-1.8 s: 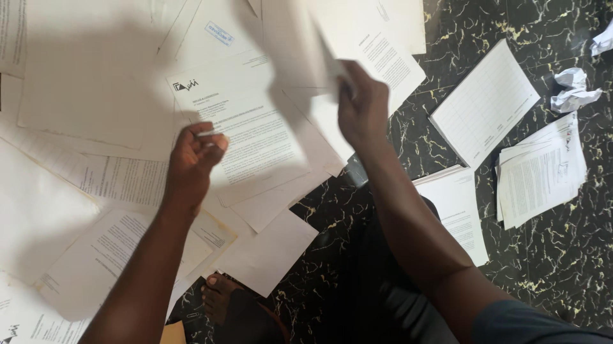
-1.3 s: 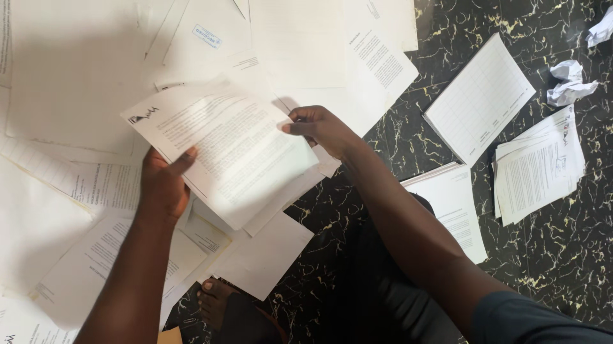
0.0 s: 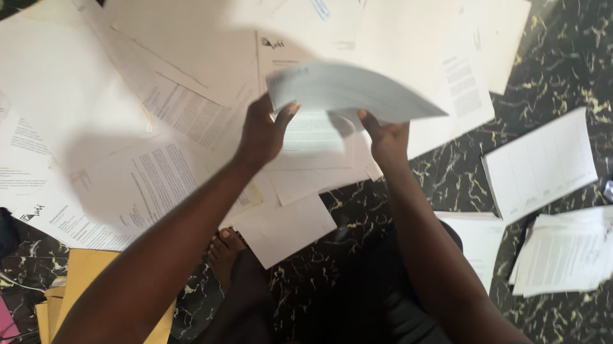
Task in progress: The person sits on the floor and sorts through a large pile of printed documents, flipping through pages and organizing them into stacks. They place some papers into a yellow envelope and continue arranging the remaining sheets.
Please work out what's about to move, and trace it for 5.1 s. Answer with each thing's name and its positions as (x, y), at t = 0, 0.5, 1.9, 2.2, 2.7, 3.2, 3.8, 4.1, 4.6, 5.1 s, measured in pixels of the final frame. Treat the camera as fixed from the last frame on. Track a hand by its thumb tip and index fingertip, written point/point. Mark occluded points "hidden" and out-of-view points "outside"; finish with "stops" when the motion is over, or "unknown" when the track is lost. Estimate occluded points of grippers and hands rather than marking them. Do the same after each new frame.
white printed letter with logo: (340, 100) (308, 117) (373, 93) (375, 99) (349, 71) (329, 65) (311, 79) stops
white printed letter with logo: (302, 50) (302, 50) (367, 92) (362, 99) (334, 78) (317, 70) hidden hidden hidden hidden
sheaf of printed pages: (144, 186) (144, 186) (144, 186) (144, 186) (144, 186) (144, 186) (120, 196) (124, 191) (115, 187) (73, 230)
white letter with logo and stained corners: hidden hidden hidden hidden hidden hidden (223, 172) (216, 193) (236, 197) (294, 156)
left hand: (299, 103)/(298, 94) (279, 115)/(255, 91) (297, 86)/(285, 59) (306, 100)/(307, 90) (264, 110)/(247, 83) (89, 195)/(59, 199) (83, 204)/(82, 199) (72, 204)/(65, 201) (61, 205)/(60, 196) (119, 175)/(73, 161)
right hand: (360, 110)/(369, 99) (346, 124)/(365, 98) (395, 91)/(410, 75) (374, 94)/(405, 65) (378, 99)/(385, 77) (371, 94)/(391, 74) (229, 179)/(238, 161) (219, 180)/(224, 174) (284, 192)/(290, 177) (359, 158)/(360, 147)

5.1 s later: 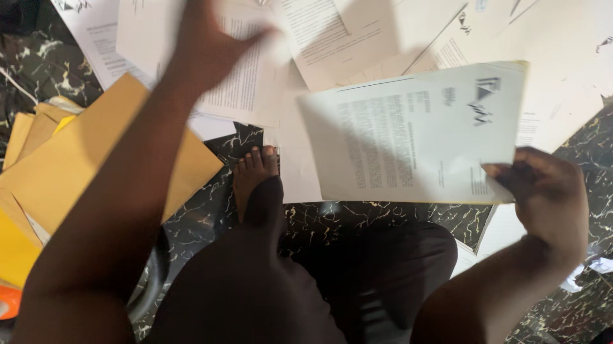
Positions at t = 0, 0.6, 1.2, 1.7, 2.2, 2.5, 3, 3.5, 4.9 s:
white letter with logo and stained corners: (417, 134) (421, 93) (371, 94) (370, 93) (358, 97) (357, 98) (354, 100) (349, 127) (481, 74)
pale yellow sheet: hidden hidden hidden hidden hidden hidden hidden (383, 65) (358, 54)
left hand: (271, 36)/outside (381, 68)/(371, 78) (331, 62)/(335, 70) (338, 60)/(335, 44) (333, 65)/(331, 58) (336, 65)/(336, 25) (339, 54)/(338, 21) (335, 96)/(357, 90) (321, 43)/(327, 30)
right hand: (491, 170)/(493, 161) (481, 113)/(491, 113) (425, 94)/(421, 98) (431, 95)/(427, 92) (409, 92)/(418, 90) (408, 95)/(419, 90) (409, 97)/(420, 91) (401, 105)/(427, 88) (452, 135)/(467, 124)

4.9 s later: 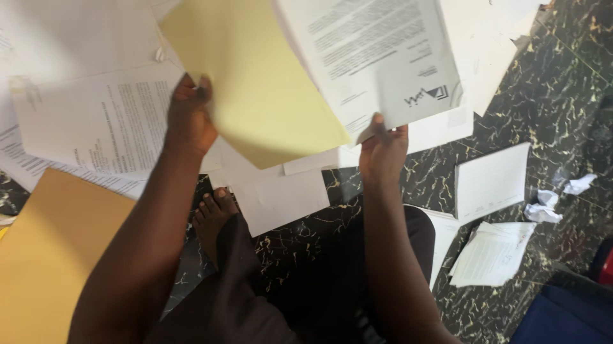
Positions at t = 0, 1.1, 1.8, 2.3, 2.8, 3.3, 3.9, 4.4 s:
white letter with logo and stained corners: (378, 53) (308, 63) (372, 175) (360, 151) (268, 129) (263, 125) (253, 88) (253, 85)
pale yellow sheet: (254, 76) (230, 72) (257, 103) (243, 95) (232, 56) (260, 126) (251, 88) (251, 86)
left hand: (210, 80)/(214, 64) (178, 66)/(174, 53) (218, 78)/(213, 59) (210, 68)/(202, 57) (234, 78)/(235, 81) (238, 87)/(239, 82) (194, 73)/(196, 59) (223, 96)/(224, 79)
right hand: (375, 118)/(386, 102) (314, 127)/(305, 121) (396, 120)/(379, 105) (379, 80)/(369, 60) (266, 63)/(262, 53) (242, 42)/(262, 58) (288, 79)/(296, 70) (284, 103)/(283, 94)

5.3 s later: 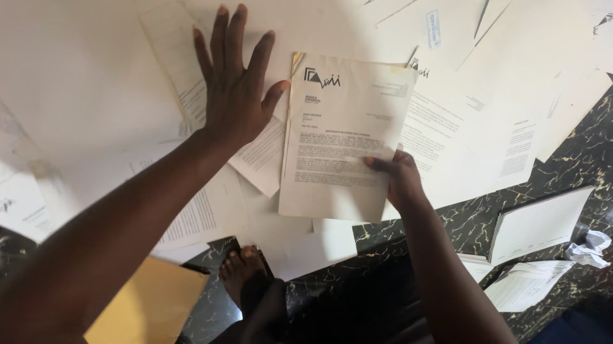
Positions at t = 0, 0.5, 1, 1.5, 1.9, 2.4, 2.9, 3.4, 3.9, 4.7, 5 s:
white letter with logo and stained corners: (345, 137) (335, 126) (335, 121) (332, 117) (334, 109) (328, 114) (330, 95) (333, 72) (342, 68) outside outside
left hand: (288, 80)/(269, 34) (286, 25)/outside (280, 3)/outside outside outside outside outside outside (501, 318)/(395, 260) outside/(337, 326) outside
right hand: (368, 161)/(365, 154) (360, 144)/(361, 143) (360, 135)/(357, 133) (355, 134)/(355, 131) (358, 127)/(357, 123) (349, 134)/(348, 129) (354, 110)/(354, 100) (354, 93)/(355, 88) (365, 91)/(365, 82) outside/(578, 334) outside

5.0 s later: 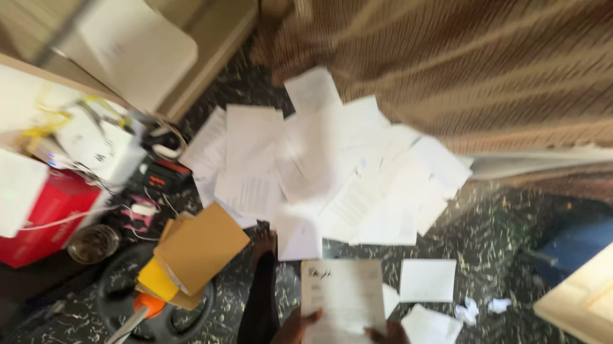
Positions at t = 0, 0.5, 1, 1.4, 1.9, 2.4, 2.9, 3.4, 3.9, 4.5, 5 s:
white letter with logo and stained corners: (343, 301) (364, 304) (366, 317) (368, 278) (381, 275) (462, 330) outside outside outside outside outside
left hand: (318, 305)/(320, 296) (337, 317)/(330, 301) outside outside/(179, 277) outside outside outside outside/(380, 320) outside outside outside
right hand: (364, 323)/(365, 307) (382, 329)/(379, 307) (401, 321)/(393, 291) (415, 299)/(410, 270) (428, 294)/(428, 270) unknown

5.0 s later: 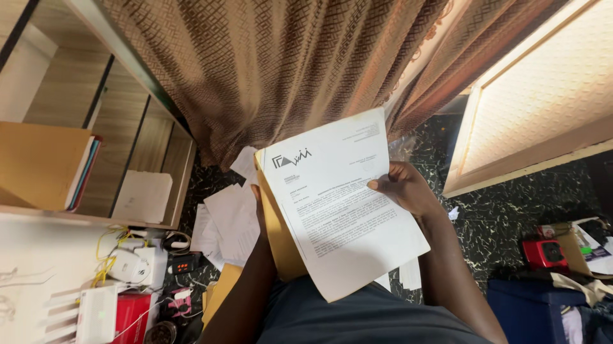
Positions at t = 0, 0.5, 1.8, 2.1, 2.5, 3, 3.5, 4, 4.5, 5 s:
white letter with logo and stained corners: (340, 204) (356, 189) (394, 70) (363, 81) (363, 85) (355, 77) (349, 88) (341, 103) (339, 114) (333, 111)
yellow envelope with handwriting: (276, 229) (273, 213) (323, 206) (326, 211) (325, 210) (327, 202) (321, 205) (320, 205) (323, 201) (325, 197)
left hand: (292, 187)/(283, 161) (304, 202)/(302, 171) (340, 223)/(338, 196) (340, 224)/(339, 197) (340, 222)/(339, 195) (340, 220)/(338, 193) (337, 218)/(335, 190) (333, 215)/(330, 186) (331, 211)/(327, 180) (333, 212)/(330, 181)
right hand: (368, 183)/(361, 173) (376, 172)/(367, 162) (450, 59)/(457, 42) (414, 69)/(419, 54) (406, 78)/(406, 65) (398, 77)/(398, 62) (378, 121)/(376, 116) (377, 122)/(374, 120) (384, 117)/(381, 106) (373, 102)/(371, 89)

